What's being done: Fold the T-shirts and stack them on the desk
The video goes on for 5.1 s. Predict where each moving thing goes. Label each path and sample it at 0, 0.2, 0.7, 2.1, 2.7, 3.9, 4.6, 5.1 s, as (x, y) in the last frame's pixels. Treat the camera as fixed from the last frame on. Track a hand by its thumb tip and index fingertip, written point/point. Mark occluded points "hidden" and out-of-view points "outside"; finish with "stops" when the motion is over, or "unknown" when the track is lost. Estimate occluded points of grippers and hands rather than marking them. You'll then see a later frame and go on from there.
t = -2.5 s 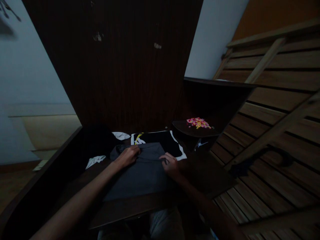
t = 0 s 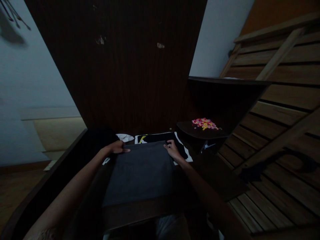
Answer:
left hand: (131, 151)/(125, 152) (131, 148)/(126, 150) (131, 144)/(127, 147) (163, 197)/(167, 184) (174, 193)/(174, 182) (171, 188)/(177, 179) (149, 184)/(149, 169) (117, 168)/(113, 165)
right hand: (163, 145)/(166, 142) (162, 157)/(167, 145) (170, 176)/(170, 153) (165, 152)/(169, 146) (165, 151)/(163, 143) (168, 151)/(165, 142) (143, 153)/(140, 146) (118, 148)/(123, 145)

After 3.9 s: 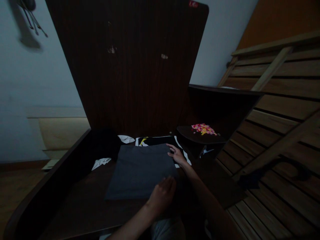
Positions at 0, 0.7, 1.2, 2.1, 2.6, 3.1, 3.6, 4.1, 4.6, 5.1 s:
dark gray T-shirt: (143, 171) (142, 171) (144, 173) (143, 173) (143, 173) (143, 171) (144, 172) (145, 172) (146, 172) (158, 147)
left hand: (169, 191)/(176, 182) (148, 186)/(148, 171) (118, 168)/(114, 166) (124, 174)/(121, 170) (126, 159)/(119, 159) (127, 159)/(124, 158) (128, 159)/(124, 156) (128, 165)/(127, 163) (127, 166)/(121, 152) (137, 142)/(135, 132)
right hand: (167, 154)/(165, 145) (143, 154)/(141, 148) (119, 149)/(124, 147) (123, 146)/(127, 146) (148, 148)/(152, 146) (150, 148)/(156, 148) (165, 146)/(168, 145) (169, 165)/(173, 164) (167, 166)/(166, 161) (179, 139)/(176, 133)

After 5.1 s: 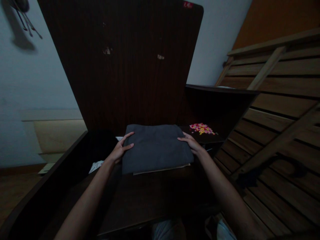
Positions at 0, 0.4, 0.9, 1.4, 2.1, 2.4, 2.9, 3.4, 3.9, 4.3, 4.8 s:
left hand: (135, 144)/(133, 133) (143, 149)/(140, 141) (143, 154)/(140, 143) (144, 154)/(140, 141) (141, 139)/(139, 134) (139, 142)/(140, 137) (153, 145)/(151, 138) (152, 148)/(152, 143) (151, 148)/(150, 142) (143, 145)/(137, 142) (135, 148)/(133, 143)
right hand: (177, 139)/(175, 134) (175, 146)/(174, 144) (174, 145)/(173, 142) (176, 145)/(175, 133) (173, 142)/(171, 135) (172, 144)/(170, 139) (165, 142)/(166, 137) (163, 143)/(165, 137) (164, 143)/(167, 137) stops

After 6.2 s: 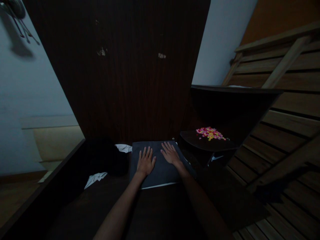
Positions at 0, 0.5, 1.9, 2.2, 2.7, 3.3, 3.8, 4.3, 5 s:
dark gray T-shirt: (158, 163) (157, 164) (149, 188) stops
black T-shirt with pink lettering: (102, 157) (102, 157) (104, 158) (100, 159) (99, 152) (126, 148) (142, 163) (143, 167) (142, 168)
left hand: (155, 158)/(153, 149) (157, 163)/(153, 154) (101, 154)/(97, 154) (103, 153)/(101, 155) (80, 127)/(79, 127) (92, 139)/(91, 140) (119, 139)/(118, 140) unknown
right hand: (161, 150)/(162, 144) (162, 151)/(162, 145) (127, 173)/(127, 164) (106, 177)/(112, 165) (128, 148)/(124, 143) (154, 121)/(156, 123) (169, 132)/(172, 136) (166, 154)/(166, 150) (178, 141)/(179, 141)

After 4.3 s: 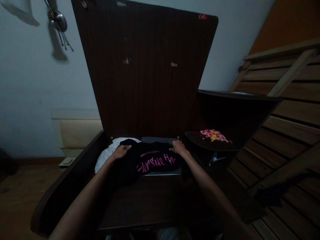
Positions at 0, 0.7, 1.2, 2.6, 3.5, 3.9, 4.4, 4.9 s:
right hand: (171, 150)/(171, 147) (182, 139)/(183, 139) (194, 134)/(194, 137) (170, 134)/(168, 136) (163, 143)/(164, 142) (176, 146)/(174, 147) (186, 173)/(187, 179) (187, 175)/(185, 177)

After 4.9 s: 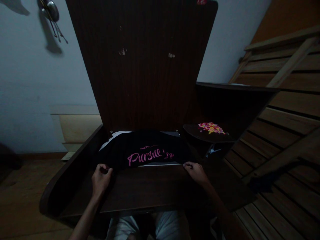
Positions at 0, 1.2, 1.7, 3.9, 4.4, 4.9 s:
black T-shirt with pink lettering: (147, 151) (148, 140) (145, 145) (147, 151) (150, 166) (149, 171)
left hand: (110, 168)/(106, 169) (108, 135)/(104, 131) (124, 153)/(119, 148) (101, 134)/(103, 135) (121, 158)/(115, 160) (118, 144)/(111, 150)
right hand: (184, 165)/(182, 167) (190, 129)/(188, 130) (162, 147)/(163, 155) (188, 143)/(188, 141) (182, 148)/(184, 146) (176, 143)/(179, 145)

